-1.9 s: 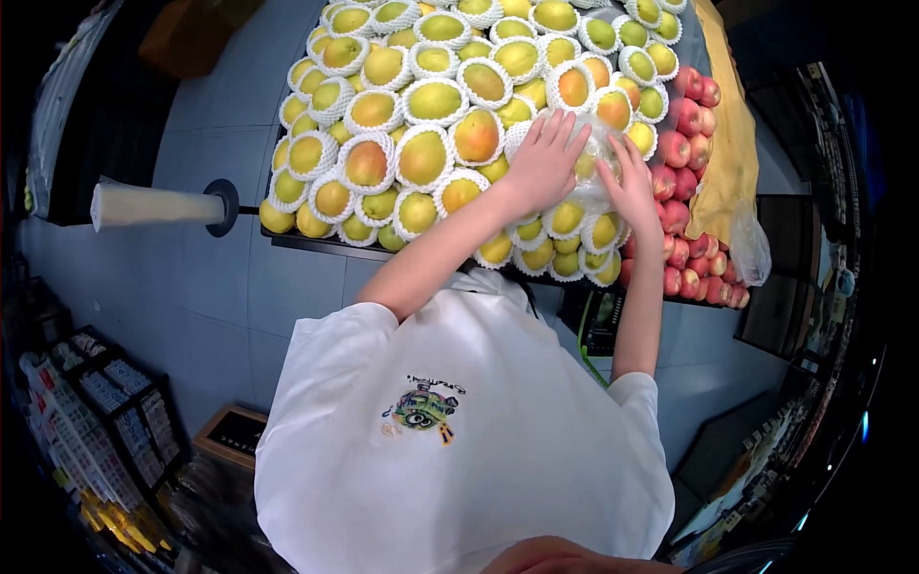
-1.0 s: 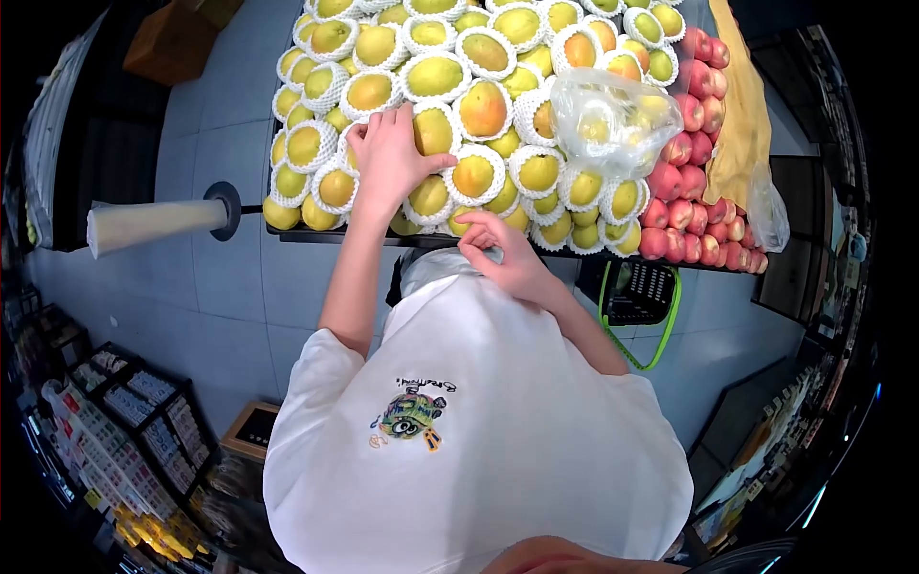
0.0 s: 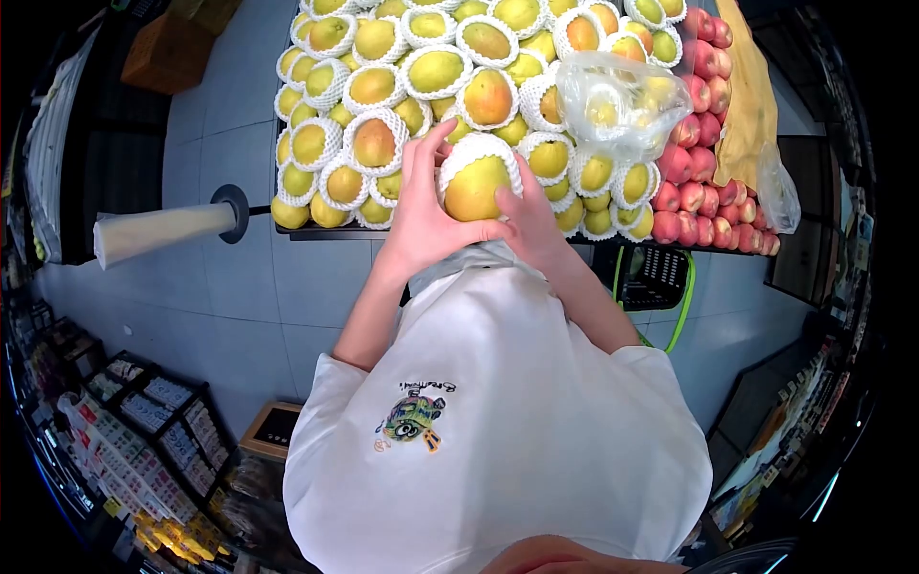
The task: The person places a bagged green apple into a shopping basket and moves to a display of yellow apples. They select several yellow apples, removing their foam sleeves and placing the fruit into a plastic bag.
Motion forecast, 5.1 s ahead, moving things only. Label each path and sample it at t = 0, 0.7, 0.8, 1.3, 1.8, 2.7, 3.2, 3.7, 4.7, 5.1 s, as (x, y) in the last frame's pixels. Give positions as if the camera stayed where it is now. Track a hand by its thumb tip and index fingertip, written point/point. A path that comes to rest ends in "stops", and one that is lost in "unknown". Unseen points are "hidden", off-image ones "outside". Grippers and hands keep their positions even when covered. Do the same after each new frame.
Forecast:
yellow-green apple: (477, 188) (499, 227) (506, 222) (518, 212) (455, 194) (438, 203) (387, 194) (509, 201) (637, 96) (642, 99)
white foam sleeve: (478, 169) (490, 211) (492, 211) (531, 187) (548, 197) (532, 179) (452, 134) stops
left hand: (507, 230)/(449, 125) (460, 172)/(472, 177) (460, 172)/(472, 177) (526, 229)/(501, 173) (415, 193)/(444, 143) (418, 195)/(425, 161) (384, 191)/(365, 157) (528, 224)/(510, 163) (588, 170)/(613, 153) (474, 96)/(464, 79)
right hand: (497, 186)/(487, 152) (525, 224)/(491, 180) (545, 209)/(488, 184) (553, 199)/(523, 170) (576, 184)/(555, 161) (553, 183)/(547, 154) (468, 140)/(485, 106) (498, 218)/(505, 159) (628, 110)/(644, 80) (646, 134)/(660, 125)

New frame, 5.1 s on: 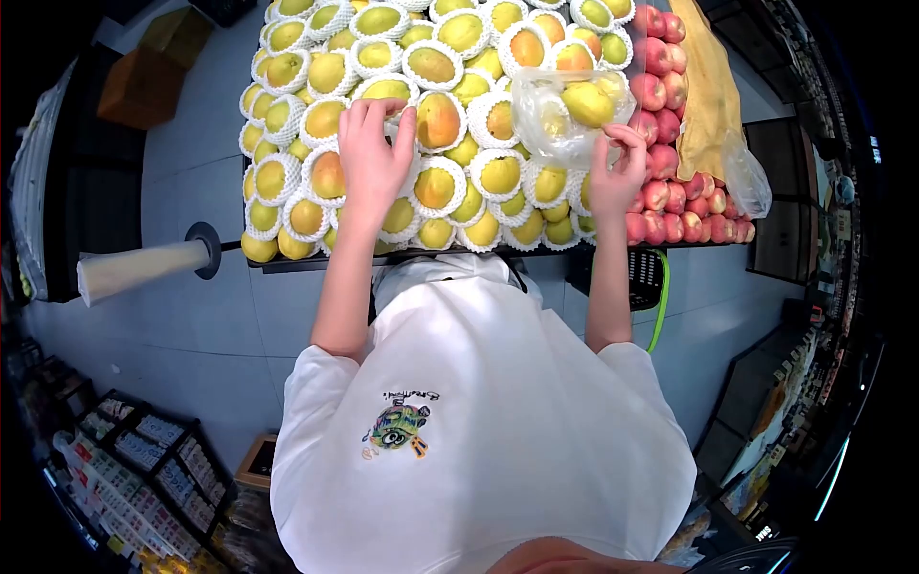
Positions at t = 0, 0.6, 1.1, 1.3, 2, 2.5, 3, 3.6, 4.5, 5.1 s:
orange-blushed yellow apple: (437, 122) (444, 123) (446, 125) (446, 129) (468, 164) (451, 204) (399, 220) (413, 224) (493, 224) (512, 218)
white foam sleeve: (437, 123) (445, 123) (448, 125) (448, 129) (476, 157) (458, 195) (483, 172) (448, 122) stops
left hand: (418, 122)/(407, 106) (450, 150)/(439, 97) (453, 150)/(439, 92) (450, 152)/(438, 100) (481, 194)/(468, 123) (465, 232)/(434, 165) (348, 199)/(421, 194) (363, 204)/(429, 194) (502, 265)/(482, 185) (504, 259)/(481, 177)
right hand: (594, 139)/(607, 127) (482, 218)/(485, 211) (482, 210)/(484, 204) (480, 210)/(482, 205) (493, 180)/(495, 148) (485, 179)/(476, 175) (504, 153)/(505, 141) (471, 166)/(490, 127) (526, 195)/(468, 193) (526, 232)/(509, 187)

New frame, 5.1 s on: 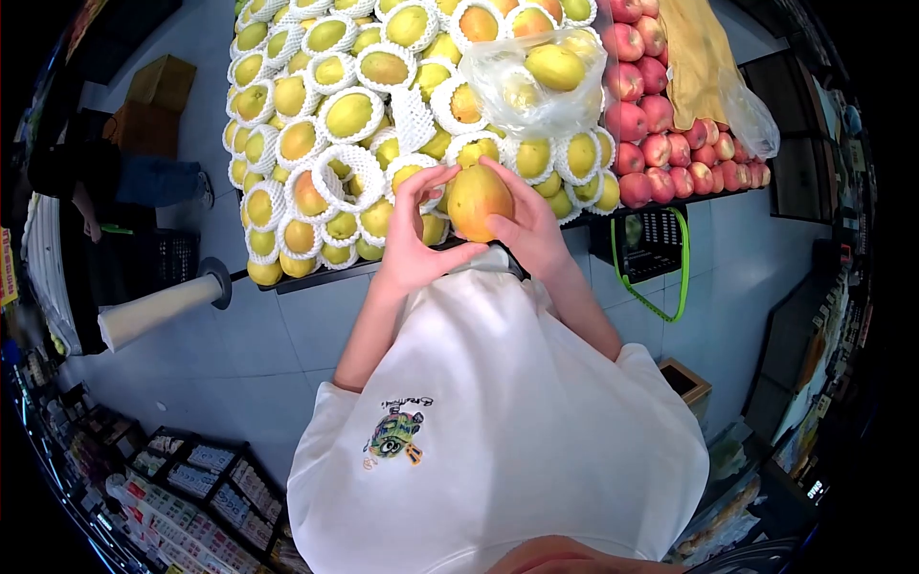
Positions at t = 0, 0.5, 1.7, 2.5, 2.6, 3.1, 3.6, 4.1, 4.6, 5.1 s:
clear plastic bag: (533, 86) (533, 86) (533, 86) (533, 82) (532, 82) (532, 73) (515, 66) stops
white foam sleeve: (347, 178) (347, 178) (347, 178) (347, 178) (347, 178) (347, 178) (350, 185) (354, 193) (363, 164) (355, 156)
orange-blushed yellow apple: (480, 204) (501, 203) (539, 183) (502, 42) (498, 40) (486, 52) (473, 64) stops
white foam sleeve: (412, 119) (412, 119) (412, 119) (412, 119) (412, 119) (412, 119) (393, 122) stops
left hand: (483, 247)/(442, 167) (488, 235)/(465, 171) (495, 187)/(455, 125) (473, 19)/(481, 31) (470, 13)/(480, 23) (493, 12)/(497, 13) (378, 120)/(364, 109) (347, 180)/(335, 159) (353, 161)/(323, 131) (333, 166)/(310, 158)
right hand: (496, 215)/(477, 171) (483, 235)/(516, 167) (565, 168)/(546, 140) (485, 63)/(520, 30) (477, 61)/(516, 27) (475, 60)/(495, 34) (523, 67)/(528, 47) (425, 166)/(416, 144) (403, 182)/(390, 159) (446, 197)/(436, 185)

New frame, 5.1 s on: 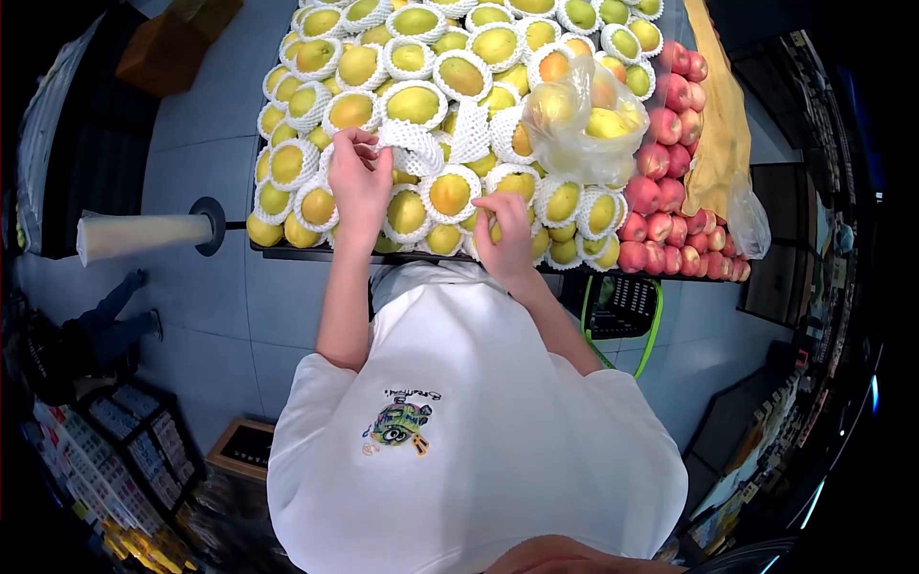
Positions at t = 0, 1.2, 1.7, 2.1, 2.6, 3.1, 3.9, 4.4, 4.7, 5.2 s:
white foam sleeve: (411, 148) (430, 153) (422, 161) stops
yellow apple: (358, 65) (358, 65) (358, 65) (358, 65) (357, 63) (373, 115) (471, 219) (504, 233) (514, 233) (618, 112)
left hand: (386, 150)/(369, 134) (433, 134)/(430, 124) (412, 141)/(409, 133) (360, 72)/(352, 58) (361, 83)/(348, 46) (328, 129)/(375, 85) (479, 272)/(458, 187) (501, 269)/(487, 192) (508, 277)/(491, 197) (573, 245)/(588, 210)
right hand: (482, 215)/(479, 202) (472, 223)/(471, 209) (473, 224)/(469, 210) (472, 225)/(470, 211) (473, 224)/(471, 210) (471, 225)/(469, 210) (495, 226)/(497, 209) (545, 223)/(496, 211) (560, 224)/(515, 203) (614, 127)/(632, 93)

